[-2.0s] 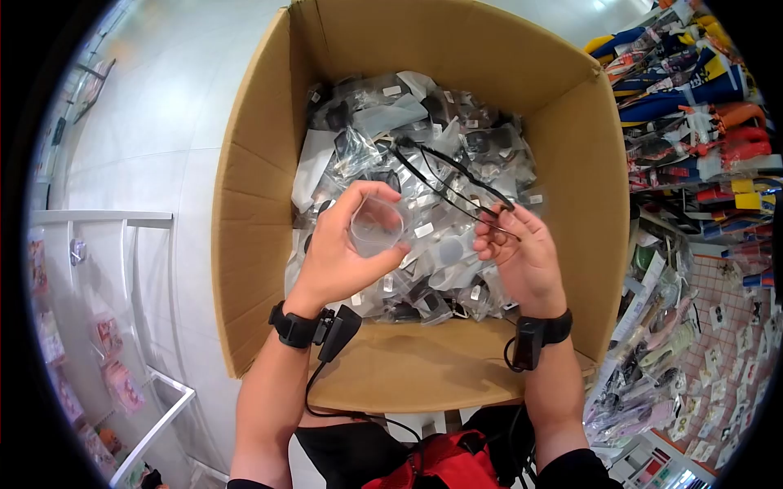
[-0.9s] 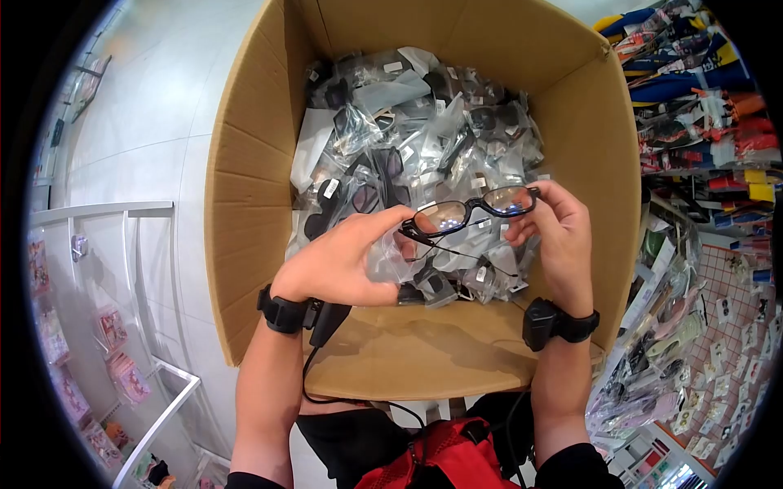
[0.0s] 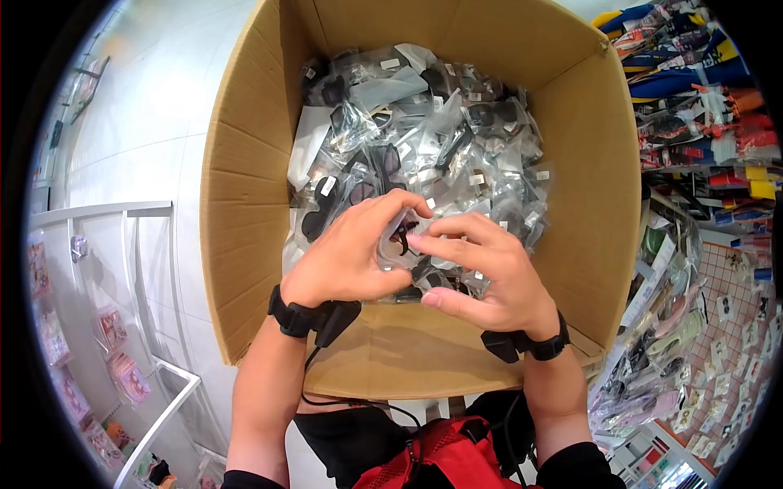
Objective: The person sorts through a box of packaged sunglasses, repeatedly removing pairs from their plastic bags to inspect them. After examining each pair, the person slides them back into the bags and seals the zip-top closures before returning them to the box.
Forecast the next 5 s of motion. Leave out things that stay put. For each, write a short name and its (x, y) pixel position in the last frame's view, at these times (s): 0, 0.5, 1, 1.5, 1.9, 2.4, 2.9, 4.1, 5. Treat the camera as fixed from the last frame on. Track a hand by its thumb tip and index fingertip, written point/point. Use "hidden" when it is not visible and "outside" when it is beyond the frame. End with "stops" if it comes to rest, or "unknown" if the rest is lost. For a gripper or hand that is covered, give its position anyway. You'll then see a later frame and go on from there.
clear zip-top bag: (399, 242) (403, 245) (416, 245) (444, 216) (448, 234) (444, 244) hidden hidden hidden
left hand: (404, 261)/(423, 205) (408, 263)/(420, 211) (424, 270)/(420, 207) (413, 208)/(408, 201) (424, 235)/(416, 226) (424, 241)/(410, 235) unknown
right hand: (429, 287)/(419, 237) (431, 282)/(439, 239) (429, 264)/(441, 261) (483, 218)/(490, 215) (478, 220)/(483, 214) (467, 236)/(474, 230) unknown

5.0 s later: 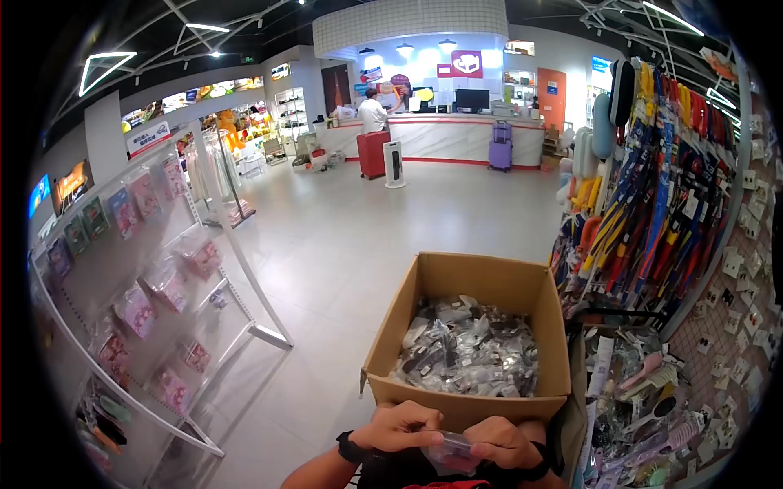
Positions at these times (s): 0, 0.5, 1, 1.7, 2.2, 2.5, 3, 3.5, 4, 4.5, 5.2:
black-framed eyeglasses: hidden hidden hidden hidden hidden hidden hidden hidden (429, 401) (479, 343) hidden
clear zip-top bag: (451, 452) (448, 457) (457, 459) (456, 451) (454, 454) (455, 455) (453, 446) (448, 437) (429, 399) (478, 346) hidden
left hand: (443, 435)/(419, 435) (444, 454)/(426, 448) (453, 445)/(429, 446) (448, 431)/(424, 435) (451, 437)/(424, 440) (453, 439)/(430, 444) (444, 429)/(426, 439) (441, 412)/(425, 430) (416, 368)/(421, 383) (401, 305)/(415, 316) (403, 295)/(410, 296)
right hand: (469, 448)/(479, 455) (453, 453)/(465, 456) (464, 451)/(473, 453) (465, 446)/(472, 452) (462, 445)/(473, 452) (465, 443)/(475, 452) (469, 422)/(480, 441) (464, 413)/(465, 435) (437, 424)/(428, 408) (481, 347)/(478, 352) (437, 354)/(444, 359)

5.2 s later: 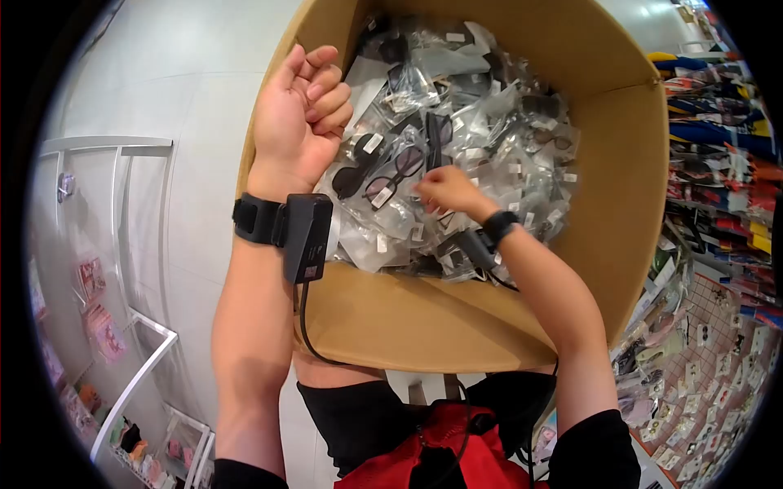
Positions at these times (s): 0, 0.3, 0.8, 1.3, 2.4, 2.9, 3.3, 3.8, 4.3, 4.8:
zip bag with white-sleeved glasses: hidden hidden (447, 152) (467, 177) (444, 153) (439, 180) (431, 181) (427, 177) (420, 183) (429, 188)
clear zip-top bag with white label: hidden hidden (489, 235) (483, 251) hidden hidden hidden hidden hidden hidden
left hand: (302, 49)/(331, 52) (331, 49)/(350, 59) (381, 74)/(385, 86) (427, 202)/(440, 154) (448, 183)/(443, 145) (451, 143)/(456, 142) (443, 134)/(443, 139) (444, 132)/(442, 133) (449, 136)/(446, 144) (451, 143)/(444, 152)
right hand: (412, 188)/(423, 185) (395, 225)/(410, 201) (500, 180)/(494, 184) (485, 221)/(476, 176) (464, 175)/(475, 145) (496, 157)/(489, 162) (492, 172)/(490, 167) (464, 189)/(481, 161) (448, 207)/(453, 177) (440, 223)/(439, 202)

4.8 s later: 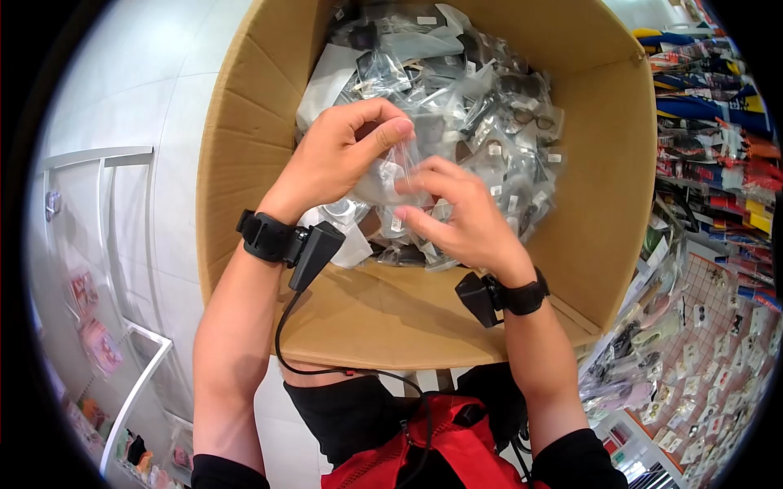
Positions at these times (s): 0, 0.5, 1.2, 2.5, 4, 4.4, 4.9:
zip bag with white-sleeved glasses: (389, 174) (413, 168) (405, 189) (415, 174) (411, 175) (414, 174) (395, 127)
left hand: (409, 124)/(404, 134) (415, 137)/(406, 136) (409, 121)/(400, 133) (409, 137)/(398, 144) (427, 175)/(419, 167) (429, 180)/(417, 173) (406, 124)/(399, 135)
right hand: (403, 210)/(402, 188) (449, 152)/(454, 142) (458, 149)/(455, 150) (453, 156)/(455, 156) (448, 171)/(452, 166) (453, 177)/(458, 175) (485, 162)/(474, 176)

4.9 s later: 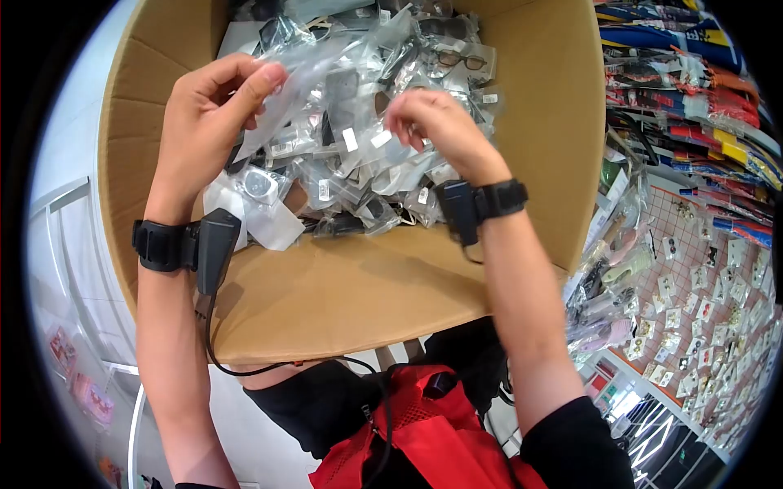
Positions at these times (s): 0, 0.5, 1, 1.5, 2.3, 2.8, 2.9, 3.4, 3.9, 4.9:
zip bag with white-sleeved glasses: (294, 88) (328, 40) stops
white-framed sunglasses: hidden hidden hidden hidden (459, 241) (168, 34) (174, 36) (175, 43) (185, 40) (233, 39)
frosted white sleeve: (269, 222) (269, 222) (269, 222) (269, 222) (269, 222) (269, 222) (269, 222) (304, 218) (345, 166) (266, 194)
clear zip-top bag with white label: (387, 138) (387, 138) (387, 138) (387, 138) (387, 138) (387, 138) (387, 138) (387, 138) (378, 142) (359, 150)
left hand: (278, 75)/(279, 91) (247, 54)/(265, 28) (269, 79)/(281, 65) (271, 84)/(280, 73) (442, 265)/(499, 176) (179, 2)/outside (179, 7)/outside (175, 17)/(199, 6) (206, 8)/(224, 6) (250, 10)/(264, 24)
right hand: (397, 104)/(386, 122) (401, 228)/(404, 229) (414, 227)/(417, 217) (392, 217)/(409, 219) (490, 281)/(465, 246) (326, 204)/(331, 186) (305, 224)/(322, 218) (334, 201)/(331, 198) (331, 131)/(330, 131) (361, 113)/(371, 113)

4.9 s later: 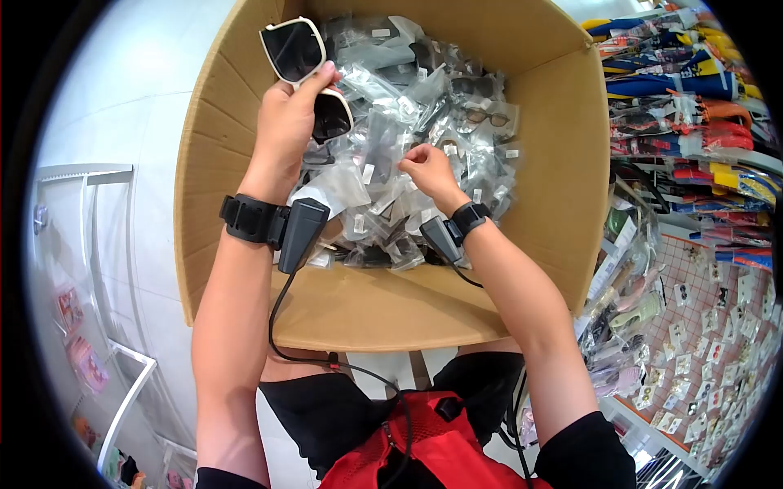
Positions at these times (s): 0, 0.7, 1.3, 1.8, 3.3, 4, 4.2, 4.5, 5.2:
white-framed sunglasses: (311, 83) (346, 126) (384, 148) (412, 162) (413, 159) (406, 150) (406, 154) (416, 182) (492, 129)
clear zip-top bag with white label: (394, 189) (395, 173) (414, 191) (411, 183) (405, 189) (419, 183) (409, 185) (410, 210) (392, 140)
left hand: (326, 64)/(334, 76) (395, 133)/(355, 137) (418, 174)/(411, 132) (425, 192)/(404, 152) (417, 204)/(415, 147) (427, 201)/(432, 139) (423, 197)/(418, 139) (414, 217)/(417, 166) (410, 168)/(417, 91)
right hand: (398, 159)/(407, 159) (420, 175)/(417, 170) (414, 168)/(423, 184) (428, 140)/(427, 174) (424, 166)/(432, 179) (429, 168)/(431, 182) (431, 157)/(429, 163) (450, 152)/(434, 140) (561, 127)/(539, 128)

